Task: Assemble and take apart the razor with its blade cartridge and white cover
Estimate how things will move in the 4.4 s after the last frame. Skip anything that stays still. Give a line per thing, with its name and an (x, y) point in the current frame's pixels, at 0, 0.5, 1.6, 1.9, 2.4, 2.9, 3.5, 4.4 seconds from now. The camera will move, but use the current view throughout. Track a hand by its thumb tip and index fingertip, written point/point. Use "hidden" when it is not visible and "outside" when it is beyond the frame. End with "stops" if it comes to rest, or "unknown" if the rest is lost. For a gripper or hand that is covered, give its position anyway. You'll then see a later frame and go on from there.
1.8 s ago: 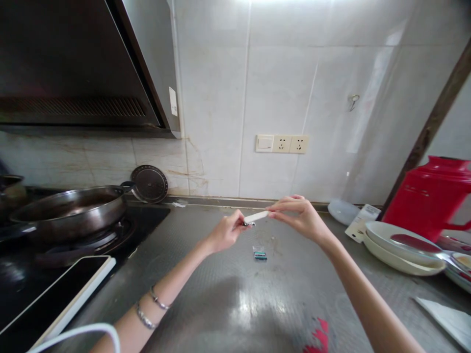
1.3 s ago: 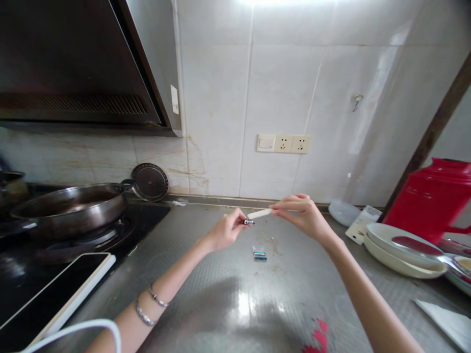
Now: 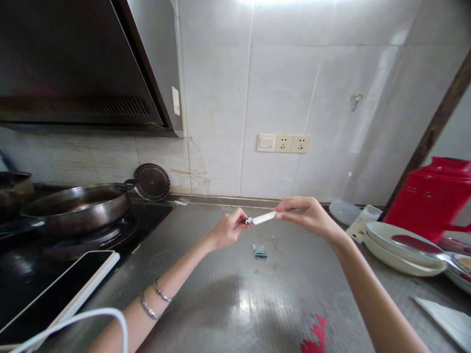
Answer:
white toothbrush: (273, 215) (270, 214) (268, 217) (274, 214) (278, 213) (279, 209) (267, 213) (261, 230)
right hand: (276, 215)/(272, 214) (277, 215)/(272, 214) (274, 217)/(269, 215) (279, 214)/(274, 213) (285, 213)/(279, 211) (285, 212)/(276, 209) (270, 223)/(262, 208) (263, 238)/(262, 220)

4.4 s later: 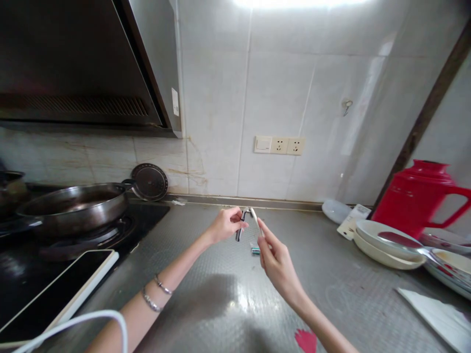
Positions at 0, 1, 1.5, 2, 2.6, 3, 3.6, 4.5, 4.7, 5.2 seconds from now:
white toothbrush: (258, 227) (256, 217) (251, 216) (248, 216) (256, 217) (246, 227) (257, 227) (266, 215) (261, 220) (267, 221)
left hand: (250, 224)/(244, 222) (250, 221)/(243, 220) (249, 220)/(243, 219) (249, 221)/(242, 220) (250, 223)/(243, 222) (249, 222)/(243, 222) (246, 224)/(242, 223) (243, 226)/(246, 230) (245, 227)/(247, 231) (248, 233)/(250, 237)
right hand: (260, 235)/(259, 218) (259, 233)/(255, 212) (255, 236)/(251, 214) (255, 234)/(250, 214) (258, 233)/(255, 213) (252, 241)/(248, 220) (259, 240)/(256, 220) (262, 216)/(275, 226) (261, 221)/(278, 227) (264, 223)/(274, 231)

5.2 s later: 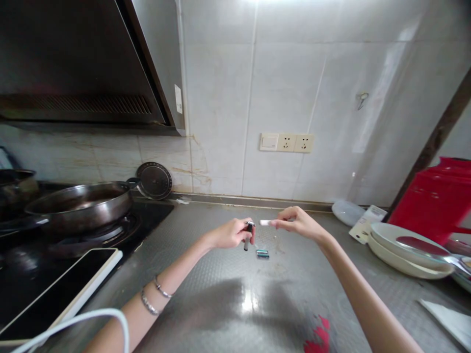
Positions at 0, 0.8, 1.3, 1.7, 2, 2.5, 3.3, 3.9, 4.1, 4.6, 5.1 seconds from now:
gray and black razor handle: (248, 235) (247, 236) (247, 240) (247, 241) (248, 242) (248, 248) (245, 248) (244, 246) (245, 248) (246, 237) (245, 219)
white toothbrush: (274, 223) (271, 222) (263, 228) (265, 226) (267, 227) (273, 221) (268, 221) (268, 221) (269, 223) (272, 216) (269, 229)
left hand: (253, 235)/(255, 239) (252, 235)/(253, 238) (251, 238)/(253, 241) (251, 240)/(253, 243) (252, 240)/(254, 243) (256, 244)/(260, 244) (252, 244)/(259, 246) (252, 243)/(257, 243) (253, 244)/(256, 245) (252, 235)/(253, 237) (248, 222)/(253, 221)
right hand: (270, 225)/(281, 233) (267, 222)/(277, 230) (265, 229)/(276, 234) (267, 226)/(277, 232) (268, 228)/(278, 233) (273, 223)/(286, 229) (265, 225)/(276, 230) (266, 225)/(272, 229) (266, 225)/(274, 229) (270, 216)/(285, 225) (263, 215)/(283, 234)

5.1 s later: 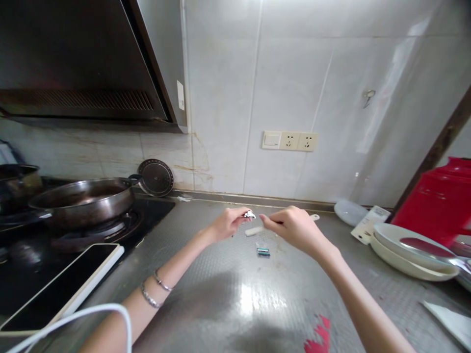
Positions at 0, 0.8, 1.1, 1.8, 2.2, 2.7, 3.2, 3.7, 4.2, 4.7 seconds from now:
gray and black razor handle: (247, 217) (249, 217) (248, 221) (247, 221) (245, 221) (243, 219) (249, 230) stops
white toothbrush: (271, 227) (278, 213) (276, 216) (279, 213) (277, 215) (277, 236) (263, 261) (262, 252) (267, 244) (260, 259)
left hand: (250, 220)/(254, 219) (251, 222)/(254, 224) (252, 223)/(255, 225) (252, 222)/(253, 224) (252, 219)/(250, 220) (249, 216)/(247, 217) (255, 226)/(256, 227) stops
right hand: (264, 213)/(284, 232) (269, 205)/(284, 227) (267, 207)/(280, 227) (270, 206)/(282, 227) (271, 203)/(282, 223) (269, 213)/(264, 221) (260, 236)/(257, 246) (257, 233)/(255, 247) (261, 228)/(260, 241) (255, 236)/(254, 250)

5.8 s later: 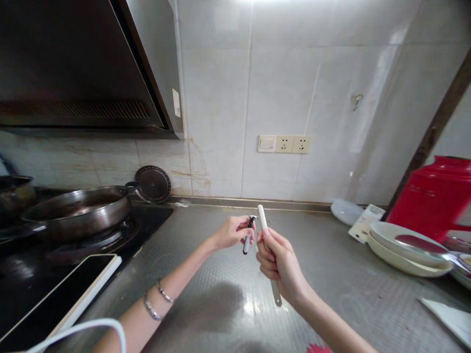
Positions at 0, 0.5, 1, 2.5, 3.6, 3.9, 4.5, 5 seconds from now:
gray and black razor handle: (248, 236) (243, 233) (245, 239) (242, 271) (245, 268) stops
white toothbrush: (269, 250) (270, 242) (280, 204) (256, 237) (263, 233) (261, 230) (261, 233) (259, 236)
left hand: (255, 231)/(254, 232) (251, 227)/(250, 227) (251, 231)/(249, 232) (246, 262)/(247, 261) (249, 257)/(249, 256) stops
right hand: (260, 235)/(259, 249) (267, 223)/(262, 234) (275, 200)/(266, 207) (252, 238)/(265, 248) (258, 232)/(268, 242) stops

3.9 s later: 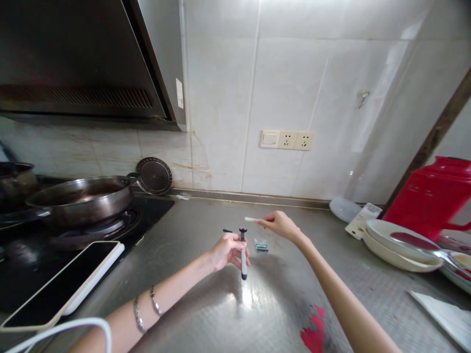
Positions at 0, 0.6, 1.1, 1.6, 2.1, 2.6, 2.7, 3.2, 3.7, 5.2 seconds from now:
gray and black razor handle: (244, 255) (246, 257) (245, 255) (240, 244) (230, 230) (233, 234) (233, 234) (234, 238) (237, 243) (239, 246)
white toothbrush: (262, 222) (262, 223) (260, 226) (270, 209) (265, 230) (254, 273) stops
left hand: (248, 245)/(247, 245) (252, 247)/(250, 246) (250, 244)/(249, 244) (248, 238)/(245, 237) (237, 224)/(236, 223) (241, 228)/(238, 227) (241, 229)/(239, 228) (242, 232)/(240, 232) (244, 238)/(243, 237) (246, 243)/(245, 241)
right hand: (256, 224)/(267, 234) (258, 224)/(266, 234) (258, 225)/(269, 235) (265, 209)/(267, 217) (255, 216)/(257, 229) (252, 249)/(253, 252) (252, 251)/(253, 254) (253, 246)/(256, 251) (264, 244)/(262, 245) (265, 245)/(260, 247)

